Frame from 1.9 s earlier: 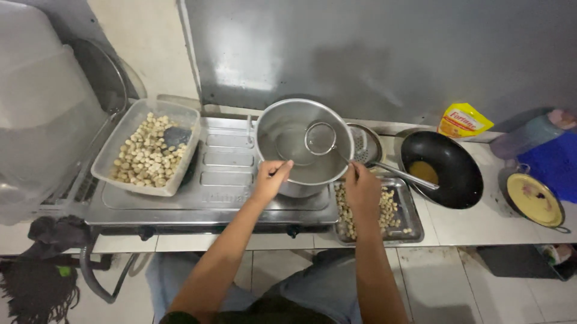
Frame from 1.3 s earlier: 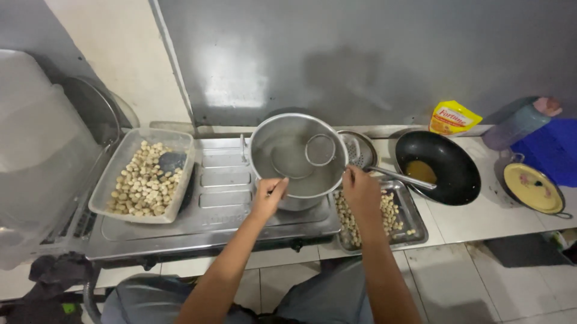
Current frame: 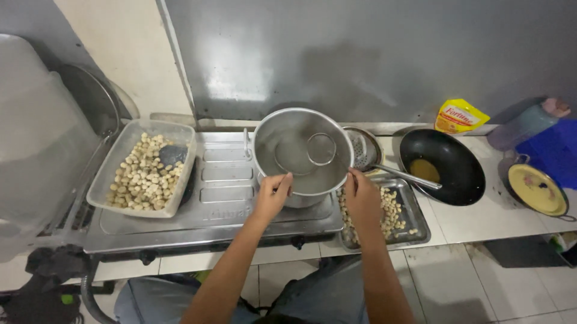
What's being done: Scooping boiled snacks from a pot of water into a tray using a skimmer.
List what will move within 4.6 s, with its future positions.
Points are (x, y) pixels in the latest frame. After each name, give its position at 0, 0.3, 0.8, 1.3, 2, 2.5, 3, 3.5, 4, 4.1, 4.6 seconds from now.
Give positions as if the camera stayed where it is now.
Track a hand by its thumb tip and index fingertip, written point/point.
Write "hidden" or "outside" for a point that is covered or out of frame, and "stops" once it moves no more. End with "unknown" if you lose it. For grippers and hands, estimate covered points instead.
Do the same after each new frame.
small mesh skimmer: (321, 149) (320, 152) (311, 144) (298, 149) (312, 131) (322, 134) (332, 125) (317, 125) (296, 156) (297, 159) (329, 151)
few pale boiled snack pieces: hidden hidden hidden hidden hidden (291, 157) (294, 149) (293, 153) (285, 162) (288, 164) (328, 154)
left hand: (290, 175)/(286, 192) (290, 175)/(287, 193) (289, 177)/(285, 195) (289, 178)/(282, 196) (289, 180)/(283, 196) (289, 189)/(282, 200) (292, 203)/(281, 213) (285, 199)/(273, 209) (306, 202)/(293, 210) (309, 202)/(296, 211) (307, 198)/(298, 208)
right hand: (349, 176)/(351, 170) (347, 184)/(348, 176) (331, 169)/(332, 159) (320, 163)/(321, 160) (334, 157)/(337, 149) (358, 174)/(361, 165) (355, 174)/(357, 165) (341, 172)/(343, 162) (333, 172)/(329, 174) (338, 170)/(332, 172) (389, 172)/(381, 170)

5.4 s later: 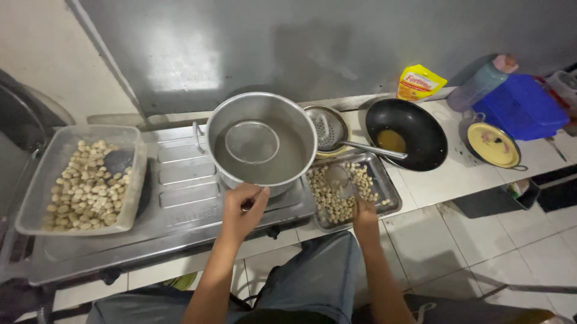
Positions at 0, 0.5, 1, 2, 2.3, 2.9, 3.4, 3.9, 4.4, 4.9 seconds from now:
small mesh skimmer: (337, 176) (370, 142) (266, 119) (276, 163) (271, 168) (242, 170) (251, 172) (259, 137) (248, 109) (256, 124)
large mesh skimmer: (252, 142) (248, 138) (231, 147) (220, 137) (214, 135) (221, 130) (224, 133) (225, 142) (243, 142) (240, 142)
few pale boiled snack pieces: hidden hidden hidden hidden hidden hidden (246, 173) (253, 138) (234, 144) (231, 143)
left hand: (267, 190)/(260, 203) (264, 194)/(257, 203) (277, 202)/(265, 211) (275, 212)/(262, 217) (279, 212)/(267, 216) (274, 214)/(265, 220) (267, 208)/(255, 221) (263, 202)/(251, 217) (254, 191)/(248, 202) (254, 191)/(247, 202)
right hand: (357, 203)/(358, 203) (384, 215)/(389, 206) (308, 162)/(298, 144) (302, 147)/(300, 145) (293, 143)/(294, 143) (268, 139)/(267, 145) (305, 132)/(300, 141) (322, 117)/(317, 122) (293, 148)/(286, 132) (287, 152)/(284, 139)

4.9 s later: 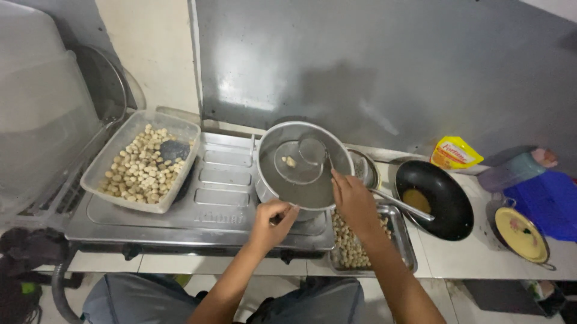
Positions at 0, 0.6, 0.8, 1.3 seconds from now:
small mesh skimmer: (312, 151) (316, 146) (322, 154) (319, 133)
right hand: (333, 182)/(333, 170) (339, 185)/(339, 173) (342, 185)/(343, 173) (349, 180)/(350, 167)

